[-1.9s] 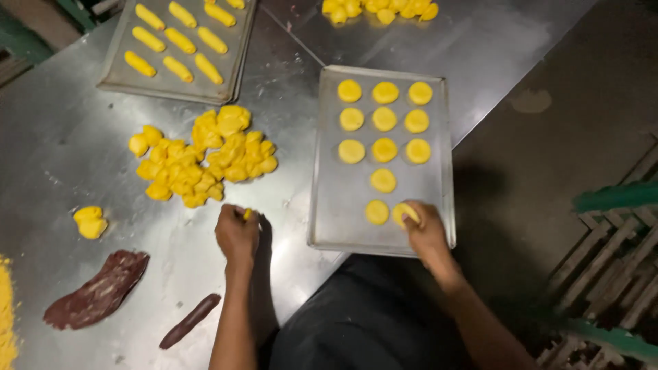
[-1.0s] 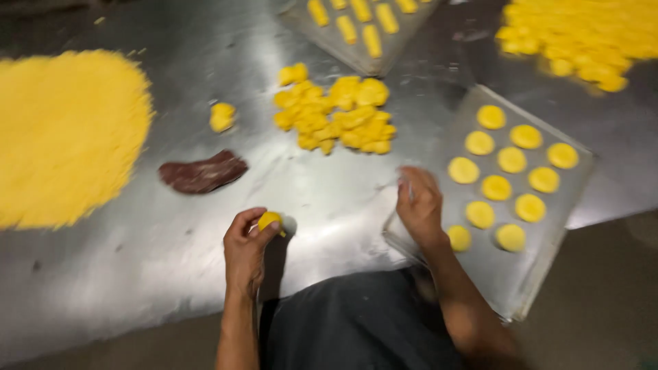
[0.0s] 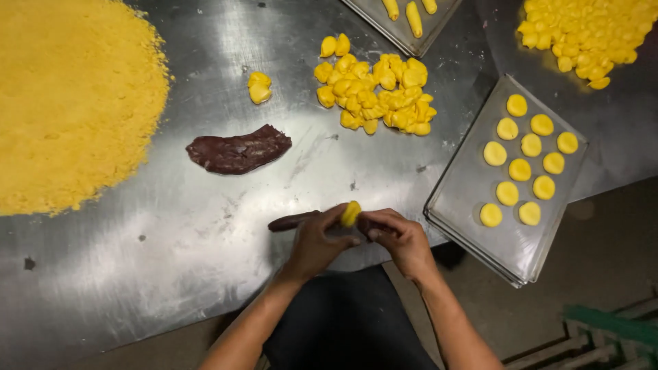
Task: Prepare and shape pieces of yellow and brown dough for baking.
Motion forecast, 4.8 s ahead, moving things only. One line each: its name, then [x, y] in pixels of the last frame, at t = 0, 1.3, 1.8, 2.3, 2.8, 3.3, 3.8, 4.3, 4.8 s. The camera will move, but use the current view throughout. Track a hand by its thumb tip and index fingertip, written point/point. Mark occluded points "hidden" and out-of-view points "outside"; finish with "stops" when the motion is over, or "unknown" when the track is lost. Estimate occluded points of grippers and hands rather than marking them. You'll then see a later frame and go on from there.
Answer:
yellow dough piece: [351, 214] [364, 200] [380, 214] [396, 228] [478, 169] stops
yellow dough piece: hidden hidden hidden [308, 115] [322, 203] [256, 237] [275, 218] [372, 213] [385, 200]
left hand: [357, 239]/[346, 204] [345, 217]/[337, 189] [317, 144]/[313, 127] [323, 116]/[311, 111] [339, 202]/[325, 200] [263, 241]/[250, 230] [276, 216]/[275, 214] [375, 230]/[376, 208] [396, 209]/[395, 190]
right hand: [368, 234]/[362, 217] [367, 199]/[371, 197] [356, 168]/[377, 142] [401, 225]/[405, 217] [454, 192]/[488, 167] [325, 232]/[317, 210] [327, 217]/[322, 214] [381, 220]/[387, 209] [402, 208]/[405, 191]

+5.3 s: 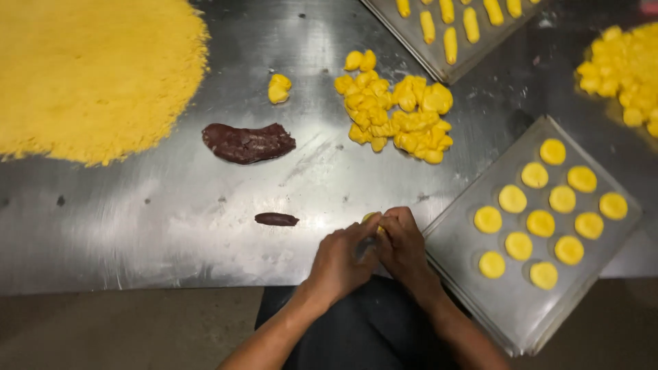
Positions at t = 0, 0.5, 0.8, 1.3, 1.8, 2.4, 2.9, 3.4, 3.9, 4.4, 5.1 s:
yellow dough piece: [373, 221] [362, 229] [362, 239] [363, 253] [553, 325] [515, 305] stops
yellow dough piece: [279, 89] [279, 89] [279, 89] [310, 80] [393, 210] [300, 222] [226, 225] [223, 185] [263, 205] [383, 234] [385, 231]
yellow dough piece: hidden hidden hidden hidden hidden [329, 206] [308, 196] [373, 171] stops
thin brown dough rope: [277, 219] [277, 219] [277, 219] [277, 219] [277, 219] [277, 219] [277, 219] [288, 206] [300, 213] stops
left hand: [374, 245]/[375, 210] [293, 207]/[305, 189] [295, 209]/[306, 197] [321, 90]/[314, 54] [393, 216]/[398, 200] [308, 228]/[305, 208] [230, 235]/[231, 217] [214, 193]/[225, 177] [266, 201]/[269, 198] [386, 253]/[384, 226] [375, 245]/[383, 212]
right hand: [376, 230]/[377, 221] [365, 203]/[391, 188] [357, 192]/[389, 175] [361, 263]/[373, 257] [535, 330]/[572, 328] [413, 209]/[408, 198] [312, 195]/[302, 182] [290, 217]/[292, 201] [324, 217]/[320, 207] [387, 241]/[386, 219] [380, 239]/[386, 221]

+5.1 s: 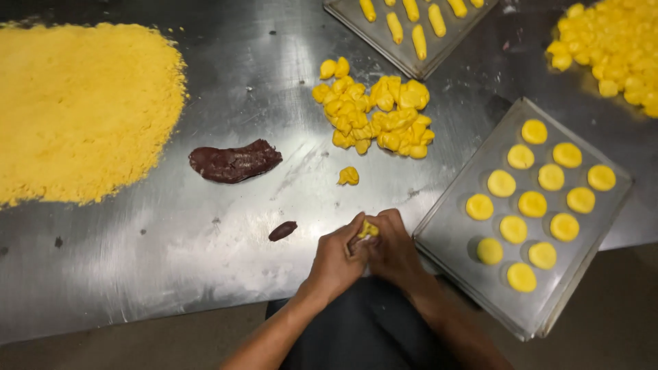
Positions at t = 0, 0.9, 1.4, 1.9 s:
yellow dough piece: [367, 229] [371, 237] [409, 250] [472, 231]
yellow dough piece: [349, 176] [349, 176] [356, 167] [370, 179]
left hand: [362, 245]/[363, 210] [284, 218]/[292, 206] [354, 175]/[351, 153] [369, 197]/[362, 184]
right hand: [367, 237]/[367, 219] [372, 191]/[402, 171] [410, 255]/[418, 242] [453, 248]/[476, 224]

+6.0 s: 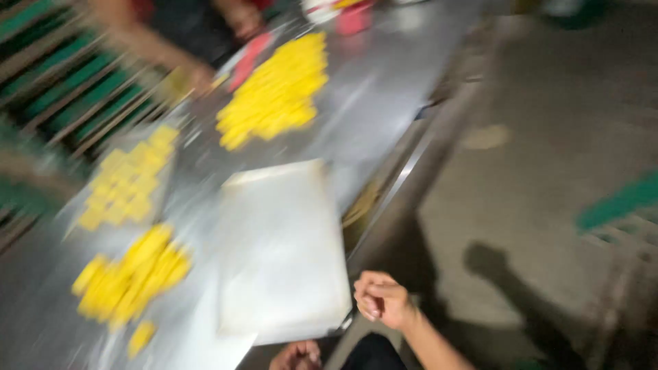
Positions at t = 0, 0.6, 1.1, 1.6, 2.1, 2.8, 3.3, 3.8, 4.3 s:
yellow dough piece: [141, 338] [141, 338] [141, 338] [141, 338] [142, 339] outside outside outside outside
left hand: [305, 353]/[312, 346] outside outside outside [126, 346]/[121, 341] outside outside outside outside
right hand: [383, 273]/[381, 287] outside outside outside outside outside outside outside outside

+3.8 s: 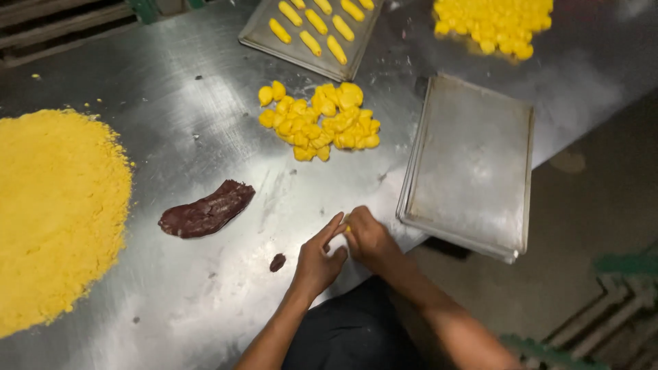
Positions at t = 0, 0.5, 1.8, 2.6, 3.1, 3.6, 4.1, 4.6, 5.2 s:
yellow dough piece: [347, 227] [354, 225] hidden [474, 83] [468, 92] stops
yellow dough piece: hidden hidden hidden [342, 224] [235, 269] [206, 334] [202, 330] [314, 222] [337, 229]
left hand: [345, 250]/[341, 211] [277, 263]/[280, 244] [318, 198]/[316, 189] [360, 226]/[348, 217] [236, 278]/[222, 264] [202, 346]/[191, 331] [194, 340]/[194, 330] [330, 237]/[313, 213] [352, 237]/[340, 222]
right hand: [347, 232]/[347, 224] [352, 229]/[347, 214] [343, 198]/[351, 174] [481, 88]/[483, 72] [390, 137]/[383, 136] [246, 216]/[239, 213] [239, 201]/[242, 197] [328, 223]/[320, 218] [351, 228]/[340, 214]

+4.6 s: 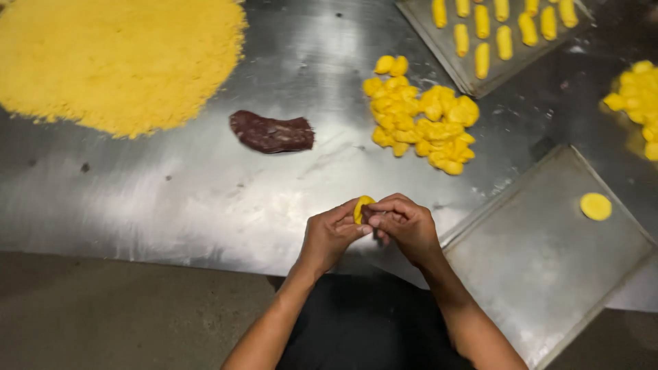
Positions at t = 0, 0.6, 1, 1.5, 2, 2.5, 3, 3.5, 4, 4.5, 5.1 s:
yellow dough piece: [363, 210] [377, 230] [371, 226] [388, 233] [376, 234] [587, 245] [582, 224] [563, 225] stops
large brown dough slab: [271, 134] [271, 134] [271, 134] [271, 134] [271, 134] [271, 134] [271, 134] [286, 134] [285, 207] [273, 98] [277, 183]
left hand: [370, 229]/[371, 200] [386, 244]/[386, 225] [356, 241]/[362, 202] [312, 218]/[326, 201] [322, 207]/[332, 194] [380, 243]/[387, 234] [353, 192]/[343, 157] [298, 157]/[287, 124] [283, 252]/[273, 206] [289, 52]/[289, 21] [280, 186]/[275, 158]
right hand: [375, 219]/[371, 209] [390, 237]/[392, 219] [367, 232]/[370, 220] [401, 206]/[415, 198] [381, 201]/[404, 189] [591, 246]/[598, 242] [569, 235]/[584, 222] [437, 248]/[434, 240] [292, 241]/[306, 212] [291, 48]/[306, 16] [287, 183]/[302, 158]

